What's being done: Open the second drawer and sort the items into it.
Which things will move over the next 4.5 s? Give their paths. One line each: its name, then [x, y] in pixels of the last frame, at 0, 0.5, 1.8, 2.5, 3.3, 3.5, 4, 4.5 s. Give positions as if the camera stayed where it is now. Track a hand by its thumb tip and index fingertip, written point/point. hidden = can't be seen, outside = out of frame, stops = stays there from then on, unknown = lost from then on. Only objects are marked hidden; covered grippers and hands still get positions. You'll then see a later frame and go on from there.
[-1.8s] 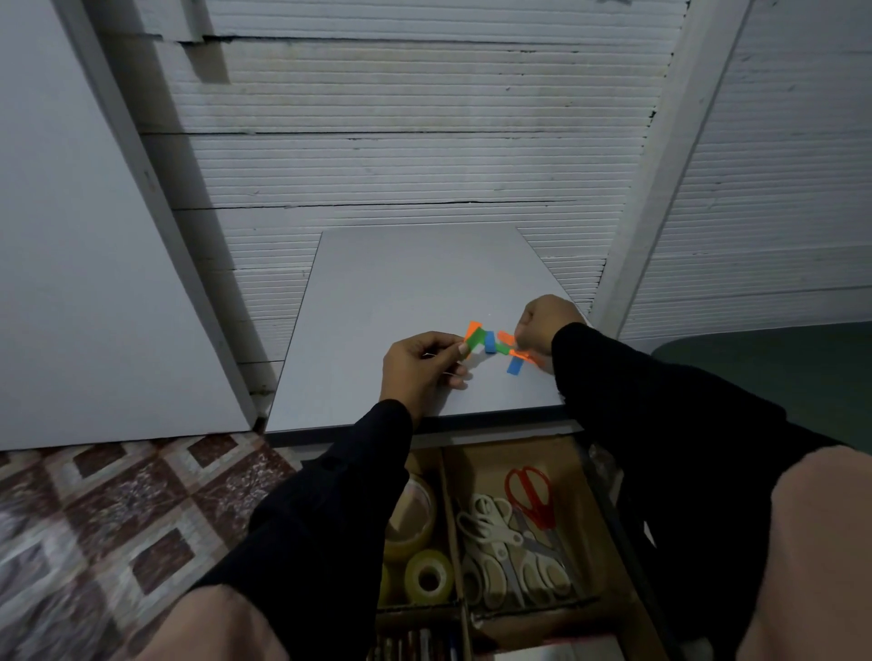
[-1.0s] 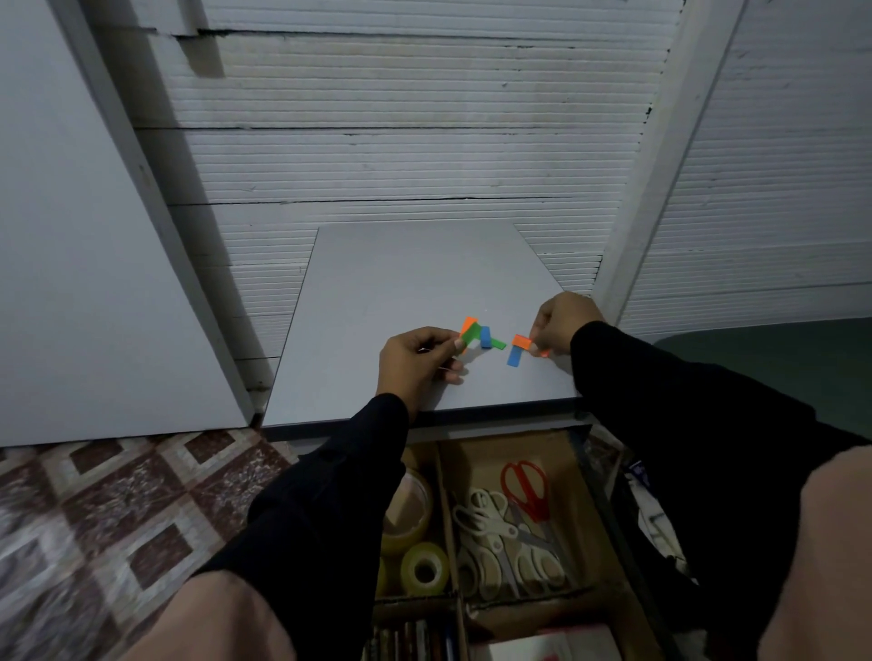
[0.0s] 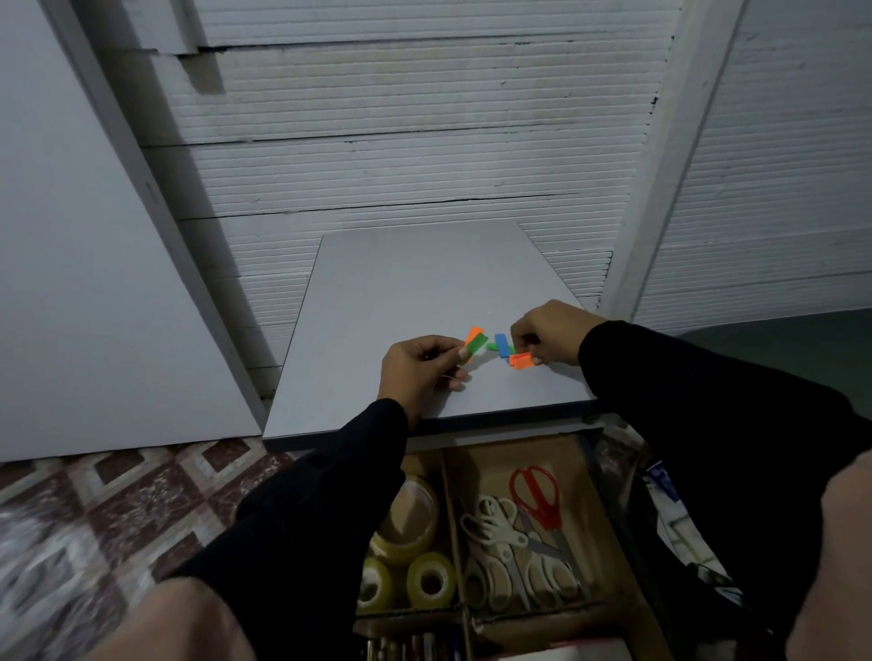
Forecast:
orange and blue sticky tabs: [522, 360] [569, 340] [520, 355] [536, 340] [530, 344] [530, 345] [530, 345] [542, 378]
green, orange and blue sticky tabs: [476, 341] [509, 351] [484, 328] [479, 333] [475, 324] [478, 329] [482, 345] [476, 369]
left hand: [463, 353]/[467, 353] [492, 339]/[509, 321] [460, 327]/[467, 317] [453, 340]/[461, 328] [462, 314]/[466, 311] [466, 320]/[467, 316] [463, 332]/[475, 332] [462, 375]/[462, 368]
right hand: [534, 350]/[523, 348] [574, 348]/[573, 337] [535, 348]/[527, 343] [544, 338]/[541, 331] [535, 356]/[536, 346] [534, 356]/[534, 348] [535, 358]/[537, 347] [548, 388]/[552, 375]

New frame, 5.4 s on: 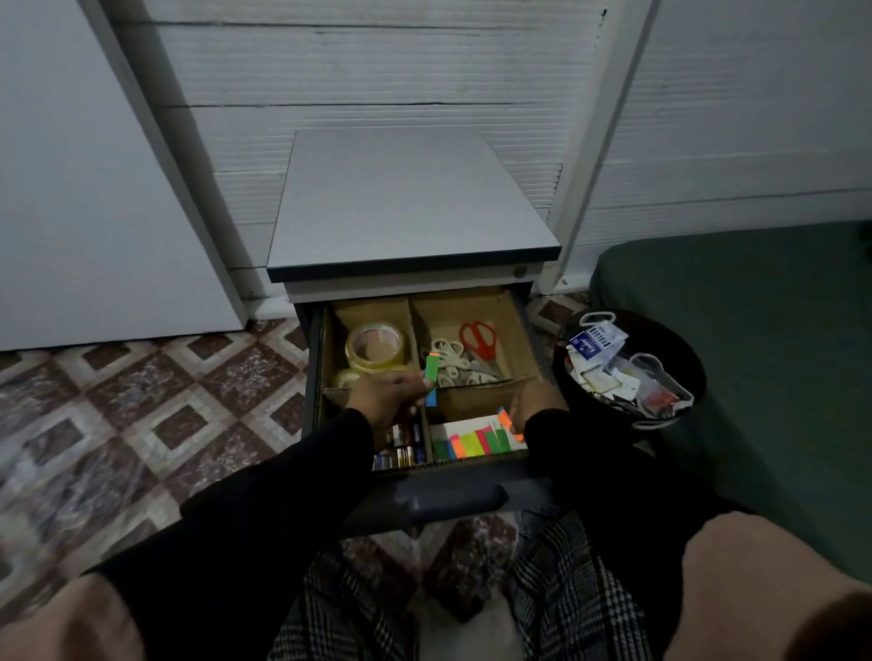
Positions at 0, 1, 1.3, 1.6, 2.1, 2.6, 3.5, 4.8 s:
green, orange and blue sticky tabs: [432, 375] [447, 390] [456, 389] [470, 392] [490, 395] [498, 397] [495, 404] hidden
left hand: [430, 385]/[430, 383] [450, 400]/[450, 396] [458, 400]/[460, 394] [470, 406]/[471, 399] [488, 412]/[489, 408] [492, 428]/[493, 409] [487, 414]/[491, 403] [408, 399]/[413, 392]
right hand: [509, 401]/[516, 400] [512, 410]/[514, 407] [468, 379]/[468, 381] [479, 383]/[486, 379] [493, 390]/[508, 384] [505, 387]/[520, 382] [500, 397]/[516, 390] [524, 396]/[527, 396]

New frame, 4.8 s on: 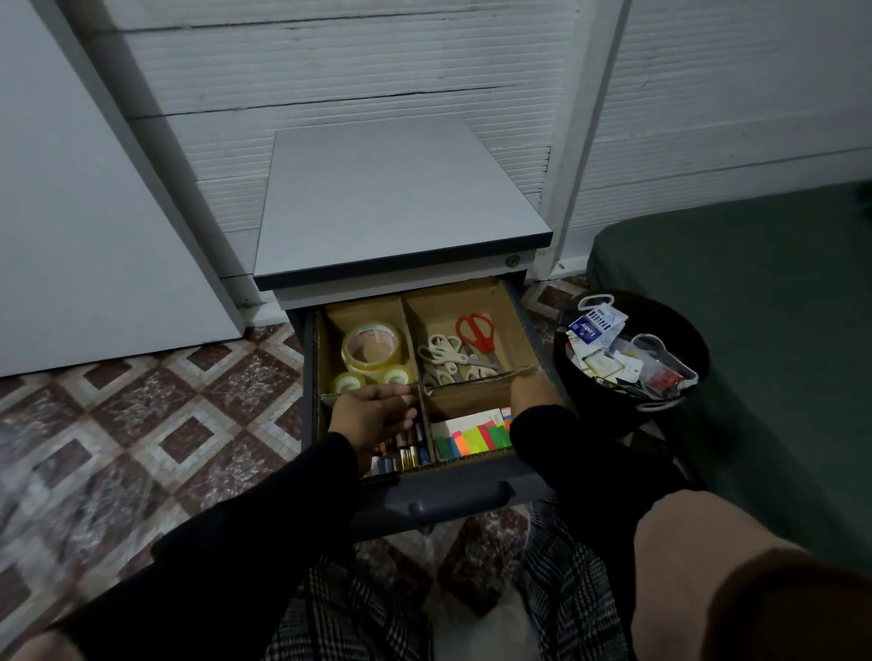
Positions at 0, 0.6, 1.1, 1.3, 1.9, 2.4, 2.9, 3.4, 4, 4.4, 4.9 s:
gray drawer with cardboard dividers: [436, 405] [436, 405] [436, 405] [436, 405] [436, 405] [436, 405] [436, 405] [438, 408] [439, 391] [428, 360] [418, 320]
left hand: [405, 398]/[409, 391] [398, 409]/[399, 403] [400, 493]/[392, 462] [377, 515]/[380, 465] [375, 514]/[372, 474] [375, 515]/[370, 477] [376, 513]/[372, 475] [375, 509]/[374, 474] [379, 477]/[372, 447] [365, 396]/[291, 342] [346, 327]/[254, 343]
right hand: [524, 387]/[527, 385] [528, 386]/[524, 389] [549, 446]/[541, 429] [544, 456]/[535, 430] [527, 397]/[534, 380] [528, 410]/[537, 393] [511, 453]/[509, 431] [553, 471]/[524, 438] [544, 439]/[518, 414] [511, 376]/[530, 312] [486, 309]/[558, 277]

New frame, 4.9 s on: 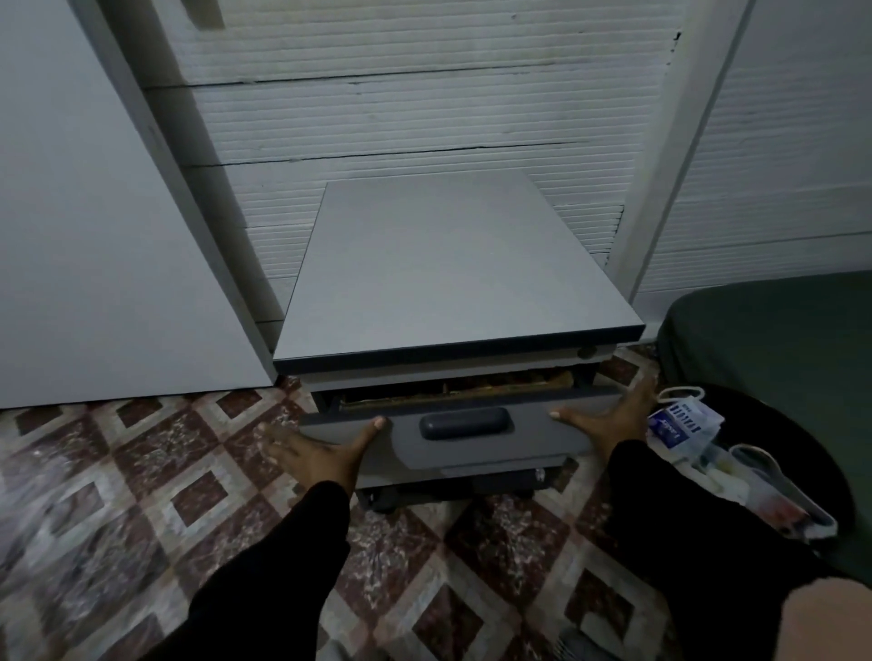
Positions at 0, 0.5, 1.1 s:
left hand: [377, 421]/[269, 429] [387, 386]/[325, 400] [372, 396]/[325, 418]
right hand: [549, 410]/[643, 375] [538, 385]/[597, 352] [569, 410]/[587, 398]

